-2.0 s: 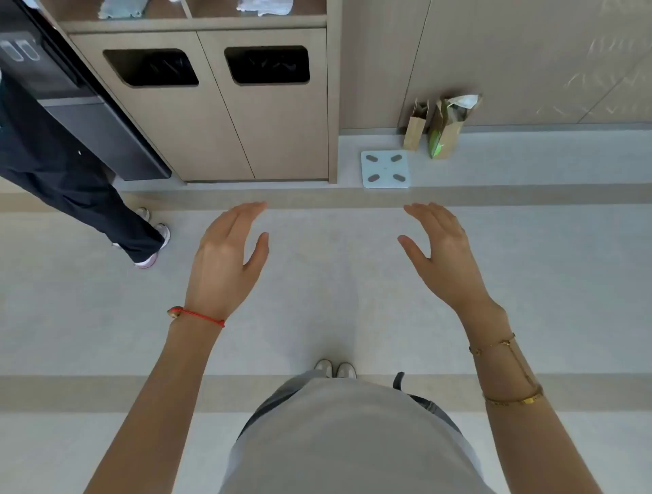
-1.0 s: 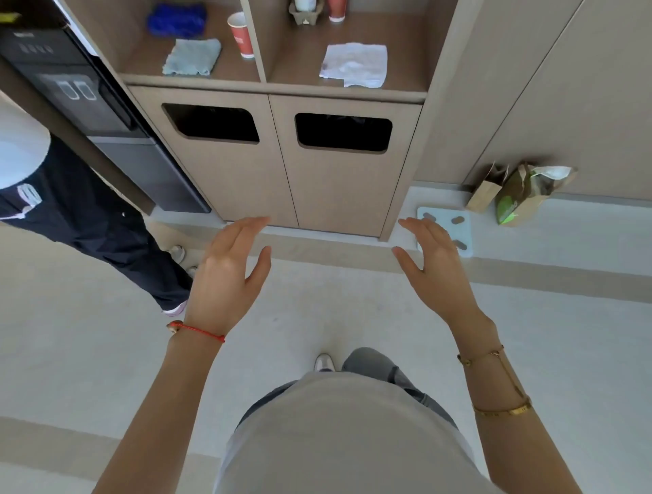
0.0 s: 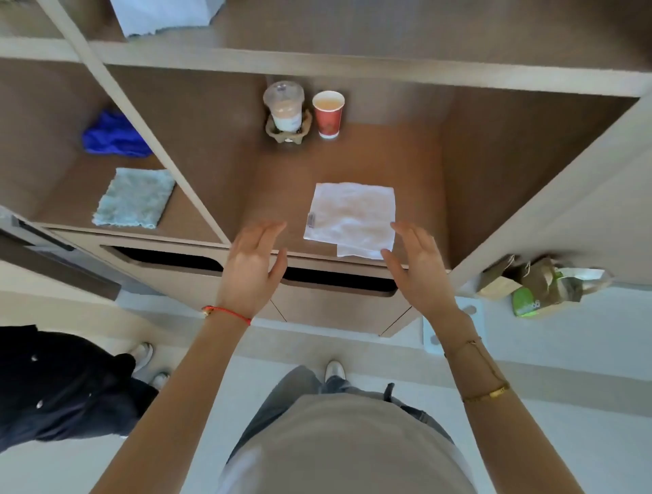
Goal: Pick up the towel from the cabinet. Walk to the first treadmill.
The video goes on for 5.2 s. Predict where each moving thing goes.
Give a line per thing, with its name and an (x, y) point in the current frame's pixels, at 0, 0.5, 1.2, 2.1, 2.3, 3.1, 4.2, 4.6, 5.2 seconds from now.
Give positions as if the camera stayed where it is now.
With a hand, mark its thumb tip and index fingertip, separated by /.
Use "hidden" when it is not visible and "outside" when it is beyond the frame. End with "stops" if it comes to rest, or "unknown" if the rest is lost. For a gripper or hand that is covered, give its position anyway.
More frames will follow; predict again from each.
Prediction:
white towel: (351, 217) (351, 217) (354, 228) (381, 396) outside outside hidden hidden hidden
left hand: (277, 250)/(279, 225) (291, 235)/(292, 216) (291, 238)/(294, 224) (283, 340)/(299, 327) (293, 401)/(311, 388) outside unknown
right hand: (386, 249)/(393, 226) (353, 226)/(373, 197) (368, 239)/(378, 225) (381, 435)/(409, 425) outside unknown

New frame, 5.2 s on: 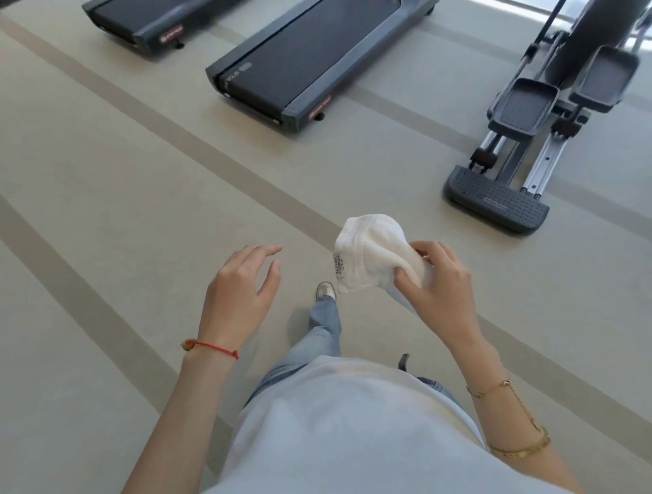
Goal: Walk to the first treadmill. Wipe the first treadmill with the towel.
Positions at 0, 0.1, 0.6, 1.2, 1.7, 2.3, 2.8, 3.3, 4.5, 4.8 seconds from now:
white towel: (375, 256) (373, 208) (390, 60) outside outside outside outside outside outside outside
left hand: (272, 263)/(278, 251) (278, 211)/(284, 201) (323, 51)/(328, 48) outside outside outside outside outside outside outside
right hand: (398, 271)/(408, 252) (394, 220)/(403, 204) (405, 67)/(414, 57) outside outside outside outside outside outside outside

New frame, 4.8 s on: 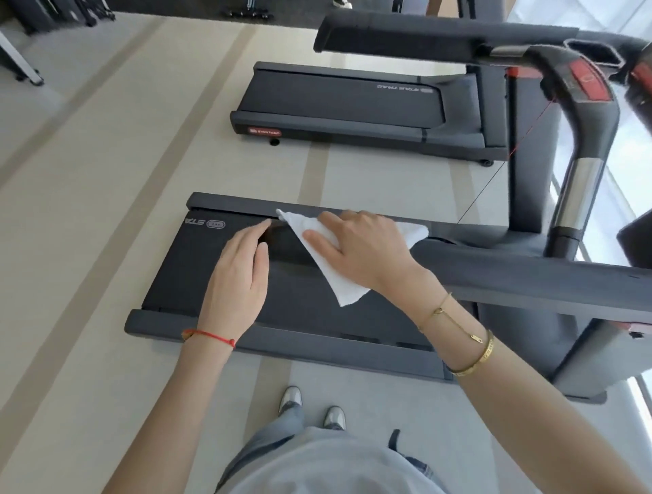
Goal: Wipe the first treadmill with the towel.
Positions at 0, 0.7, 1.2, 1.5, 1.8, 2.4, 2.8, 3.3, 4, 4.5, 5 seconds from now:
white towel: (346, 247) (302, 245) (297, 245) (327, 246) (376, 250) (378, 259) (485, 272) (563, 281) (474, 263) (351, 241) (329, 243)
left hand: (259, 244)/(267, 221) (254, 256)/(256, 239) (250, 251)/(256, 237) (263, 238)/(272, 221) (277, 235)/(287, 219) (311, 233)/(317, 227) (382, 234)/(385, 238) (468, 241)/(460, 250) (399, 235)/(392, 241) (283, 229)/(291, 219) (269, 230)/(277, 227)
right hand: (311, 229)/(331, 229) (272, 237)/(272, 215) (267, 239)/(284, 223) (299, 218)/(319, 237) (360, 216)/(368, 247) (350, 241)/(359, 229) (473, 243)/(469, 243) (539, 267)/(532, 251) (444, 241)/(448, 247) (324, 224)/(335, 237) (292, 228)/(310, 222)

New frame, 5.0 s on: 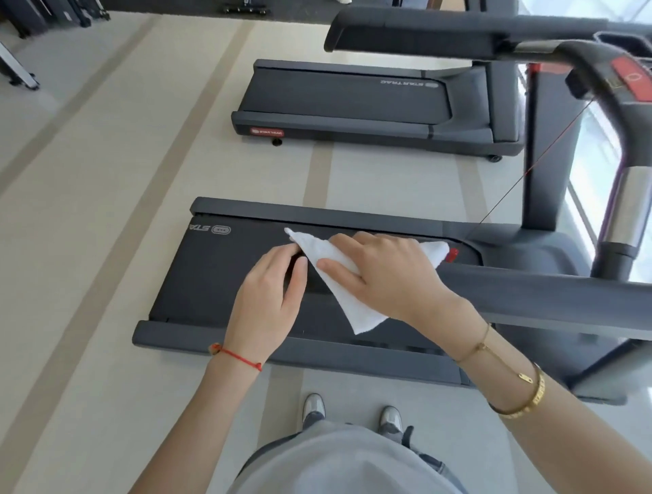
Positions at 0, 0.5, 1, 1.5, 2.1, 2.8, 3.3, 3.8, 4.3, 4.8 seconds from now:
white towel: (365, 272) (394, 274) (483, 293) outside outside outside outside (636, 301) (479, 289) (393, 279)
left hand: (299, 259)/(306, 254) (312, 257)/(324, 247) (397, 263)/(402, 259) (595, 282)/(589, 283) outside outside/(645, 300) (613, 285)/(599, 289) (522, 272)/(511, 276) (371, 255)/(368, 259) (313, 258)/(319, 241)
right hand: (327, 260)/(341, 247) (383, 242)/(381, 258) (461, 277)/(465, 265) outside outside outside outside (601, 284)/(602, 286) (457, 279)/(447, 256) (361, 264)/(365, 251)

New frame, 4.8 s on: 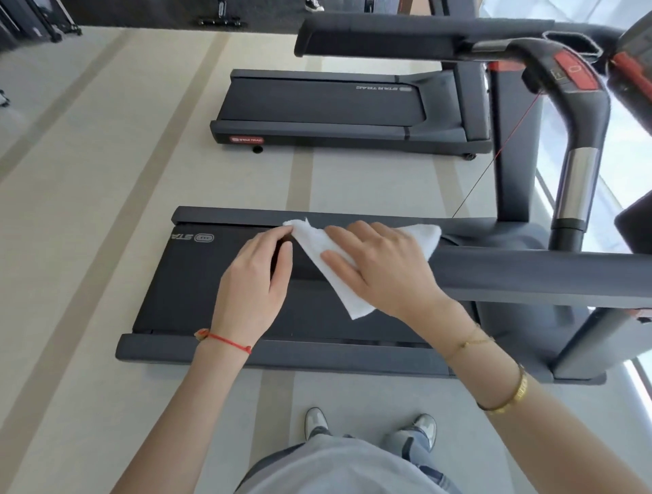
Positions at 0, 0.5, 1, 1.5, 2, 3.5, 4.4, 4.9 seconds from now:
white towel: (362, 260) (348, 255) (369, 261) (492, 269) outside outside outside outside
left hand: (284, 245)/(291, 229) (283, 248)/(289, 234) (294, 248)/(301, 237) (421, 253)/(423, 251) (598, 262)/(593, 259) outside outside outside
right hand: (329, 246)/(335, 236) (319, 240)/(331, 245) (341, 242)/(351, 243) (466, 266)/(467, 245) (647, 274)/(638, 253) outside outside/(642, 174) outside

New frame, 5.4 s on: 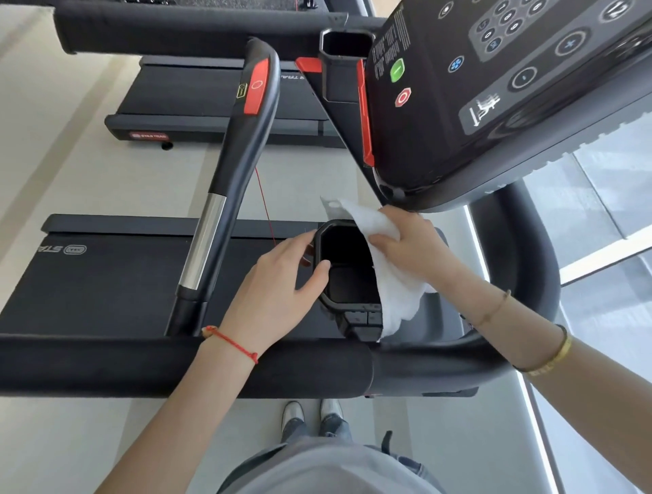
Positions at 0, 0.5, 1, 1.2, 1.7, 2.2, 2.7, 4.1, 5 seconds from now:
white towel: (390, 265) (398, 271) (400, 273) (398, 269) (367, 262) (403, 265) (373, 312) (404, 281) (389, 256)
left hand: (326, 261)/(320, 230) (325, 262)/(326, 235) (325, 261)/(322, 231) (326, 262)/(322, 232) (323, 264)/(317, 250) (324, 262)/(320, 231) (308, 255)/(319, 238) (315, 257)/(320, 232) (317, 260)/(326, 235)
right hand: (372, 230)/(372, 219) (385, 245)/(400, 250) (391, 259)/(403, 261) (383, 255)/(394, 239) (325, 233)/(325, 215) (404, 247)/(395, 216) (351, 337)/(332, 299) (375, 313)/(380, 296) (388, 262)/(388, 219)

